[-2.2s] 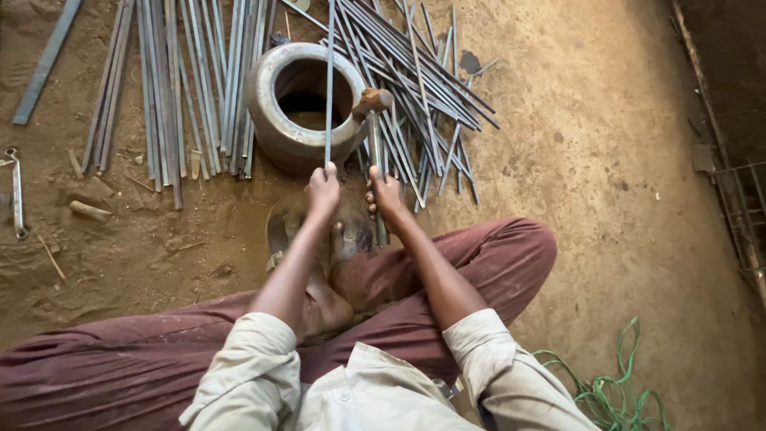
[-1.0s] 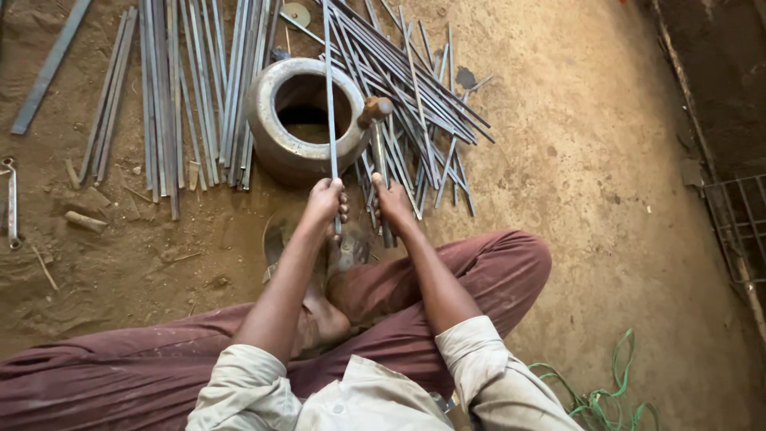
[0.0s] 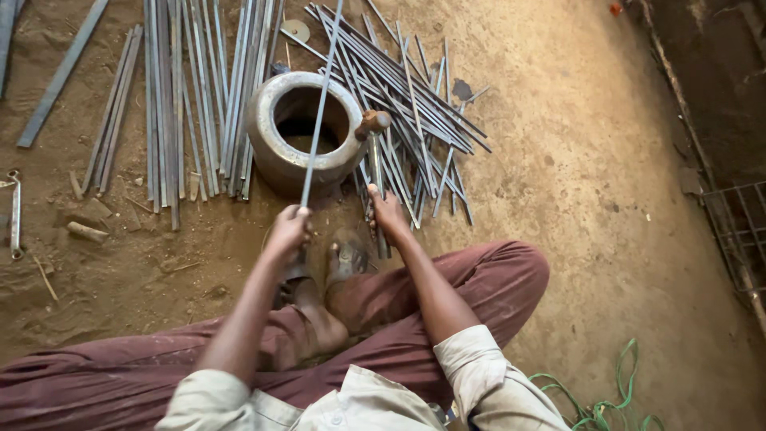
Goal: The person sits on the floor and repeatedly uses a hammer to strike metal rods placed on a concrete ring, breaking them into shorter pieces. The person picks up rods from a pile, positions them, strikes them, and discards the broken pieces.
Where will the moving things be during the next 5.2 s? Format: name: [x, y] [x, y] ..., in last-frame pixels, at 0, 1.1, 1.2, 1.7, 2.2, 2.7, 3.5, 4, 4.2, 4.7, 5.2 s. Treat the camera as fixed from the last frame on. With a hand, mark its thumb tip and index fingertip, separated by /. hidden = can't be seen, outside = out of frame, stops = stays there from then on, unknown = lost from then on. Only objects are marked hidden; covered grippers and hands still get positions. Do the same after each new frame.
metal-handled hammer with rusty head: [376, 168] [386, 193] [386, 192] [383, 187] [382, 187] [380, 187] [381, 187] [380, 186] [382, 188] [395, 117] [385, 115]
square steel rod: [318, 126] [325, 152] [326, 154] [323, 161] [321, 143] [319, 143] [315, 124] [312, 157] [294, 167] [289, 187] [291, 185]
left hand: [307, 209]/[312, 210] [325, 237]/[329, 237] [320, 242]/[324, 242] [328, 248]/[331, 249] [328, 228]/[342, 220] [328, 225]/[346, 215] [323, 195]/[345, 186] [315, 255]/[326, 250] [282, 265]/[289, 260] [268, 300]/[277, 292] [267, 300]/[274, 294]
right hand: [372, 185]/[371, 202] [379, 192]/[377, 206] [377, 192]/[376, 205] [380, 184]/[374, 195] [376, 184]/[373, 196] [374, 185]/[372, 197] [374, 185]/[373, 198] [374, 185]/[372, 197] [373, 186]/[373, 198] [385, 138]/[379, 141] [381, 131]/[376, 147]

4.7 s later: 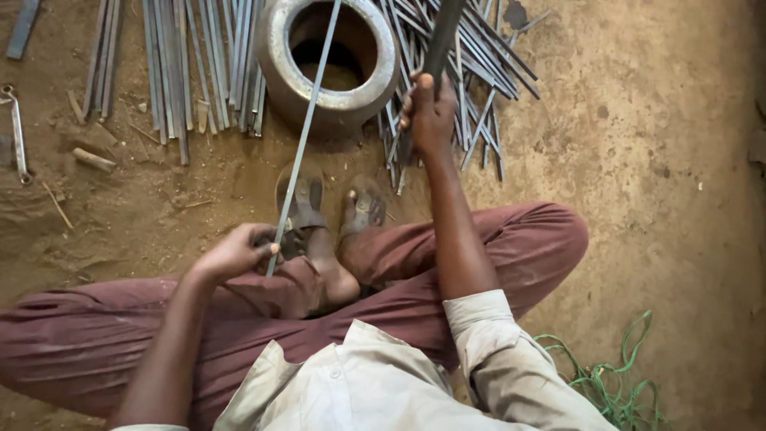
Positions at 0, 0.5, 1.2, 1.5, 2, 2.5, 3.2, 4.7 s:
metal-handled hammer with rusty head: [438, 50] [424, 48] [399, 101] stops
square steel rod: [306, 126] [308, 123] [318, 103] [336, 89] [330, 71] [326, 78] [321, 69] [318, 85]
left hand: [280, 247]/[289, 239] [279, 247]/[286, 241] [299, 203]/[318, 217] [329, 185]/[352, 196] [327, 156]/[338, 166] [328, 156]/[330, 162] [306, 156]/[299, 161] [293, 171]/[295, 186]
right hand: [424, 76]/[415, 80] [417, 67]/[408, 87] [393, 118]/[395, 135] [394, 118]/[395, 134] [391, 119]/[392, 134] [390, 122]/[393, 135] [392, 122]/[392, 134] [396, 119]/[394, 137]

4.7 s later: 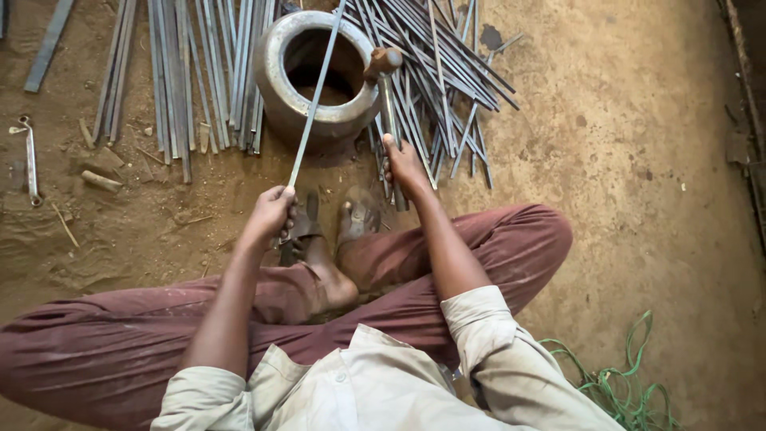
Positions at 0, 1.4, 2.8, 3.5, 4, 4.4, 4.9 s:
metal-handled hammer with rusty head: [389, 120] [398, 98] [387, 118] stops
square steel rod: [312, 108] [298, 104] [345, 97] [354, 110] [337, 110] stops
left hand: [292, 190]/[293, 204] [251, 209]/[246, 215] [346, 139]/[374, 146] [368, 162]/[376, 173] [336, 174]/[341, 183] [331, 179]/[332, 189] [335, 164]/[344, 177]
right hand: [387, 136]/[386, 153] [388, 127]/[392, 138] [380, 142]/[382, 144] stops

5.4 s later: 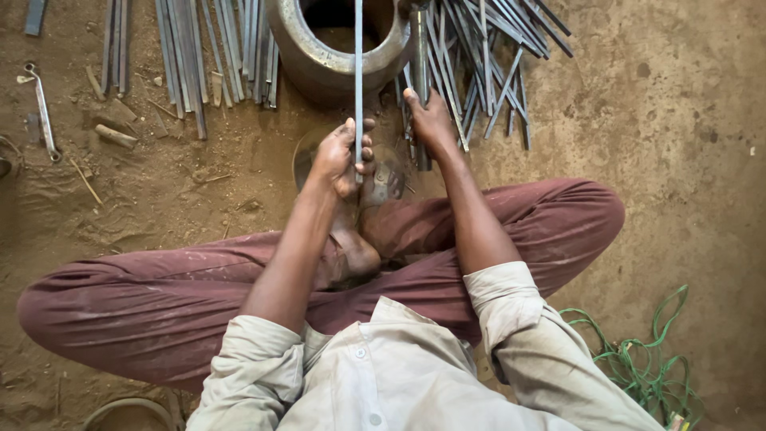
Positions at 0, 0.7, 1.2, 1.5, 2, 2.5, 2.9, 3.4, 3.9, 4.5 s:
metal-handled hammer with rusty head: [420, 67] [418, 68] [419, 65] [414, 57] [408, 62] [401, 69] [402, 72] [407, 77] [402, 75] [400, 70]
square steel rod: [359, 54] [369, 39] [366, 44] [385, 21] outside [249, 18] [188, 22] hidden hidden hidden
square steel rod: hidden hidden hidden hidden hidden hidden hidden hidden outside [280, 12]
left hand: [350, 118]/[368, 123] [368, 87]/[375, 100] [360, 104]/[368, 112] [373, 96]/[389, 102] [497, 46]/[507, 42] [266, 118]/[255, 109] [232, 138]/[226, 138] [268, 71]/[246, 56] [269, 64]/[253, 57] [276, 134]/[278, 133]
right hand: [408, 89]/[413, 95] [406, 89]/[412, 93] [408, 89]/[421, 91] [398, 88]/[408, 87] [407, 89]/[433, 83] [385, 102]/[406, 98] [385, 107]/[398, 99] [390, 109]/[405, 104] [389, 105]/[400, 105] [388, 101]/[399, 99]

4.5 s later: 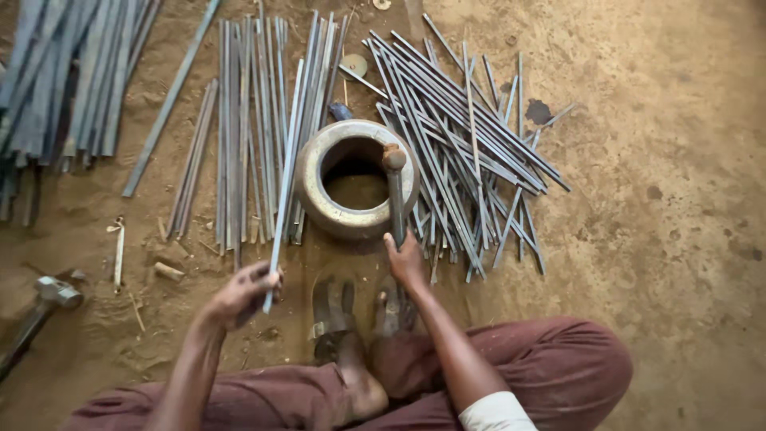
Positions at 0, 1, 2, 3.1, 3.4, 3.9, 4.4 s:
metal-handled hammer with rusty head: [396, 206] [389, 197] [410, 197] [505, 213] [487, 215] [427, 246] [420, 256]
square steel rod: [286, 180] [306, 255] [344, 193] [370, 201] [369, 211] [370, 218] [375, 224]
left hand: [277, 278]/[282, 273] [286, 336]/[304, 355] [406, 311]/[400, 306] [261, 185]/[262, 181] [299, 280]/[291, 283] [355, 298]/[359, 303] [337, 296]/[354, 302]
right hand: [386, 234]/[398, 228] [381, 232]/[390, 230] [402, 219]/[401, 224] [497, 231]/[485, 228] [480, 225]/[470, 224] [424, 261]/[419, 261] [399, 269]/[405, 277]

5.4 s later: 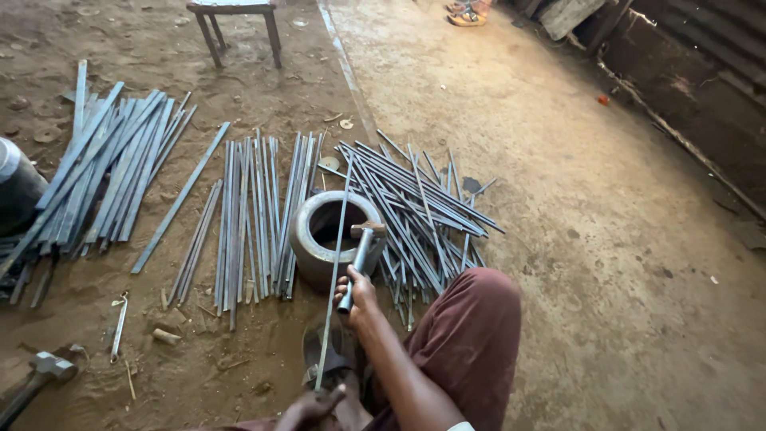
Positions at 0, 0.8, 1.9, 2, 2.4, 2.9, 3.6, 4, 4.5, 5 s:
metal-handled hammer with rusty head: [358, 261] [358, 282] [360, 287] [360, 286] [362, 289] [358, 283] [443, 131] [487, 118] [366, 212] [446, 146]
square steel rod: [336, 261] [339, 272] [333, 270] [322, 273] [298, 286] [292, 290] [271, 305] [273, 302] stops
left hand: [328, 372]/[338, 383] [334, 344]/[340, 355] [289, 336]/[285, 343] [278, 336]/[272, 342] [236, 351]/[226, 358] [219, 373]/[208, 385] [179, 392]/[170, 401] [186, 385]/[177, 398] stops
right hand: [351, 266]/[349, 274] [362, 285]/[353, 289] [362, 298]/[353, 297] [362, 297]/[353, 297] [360, 301]/[354, 300] [365, 293]/[352, 300] [398, 193]/[406, 176] [417, 174]/[413, 157] [375, 231]/[378, 250] [396, 190]/[396, 196]

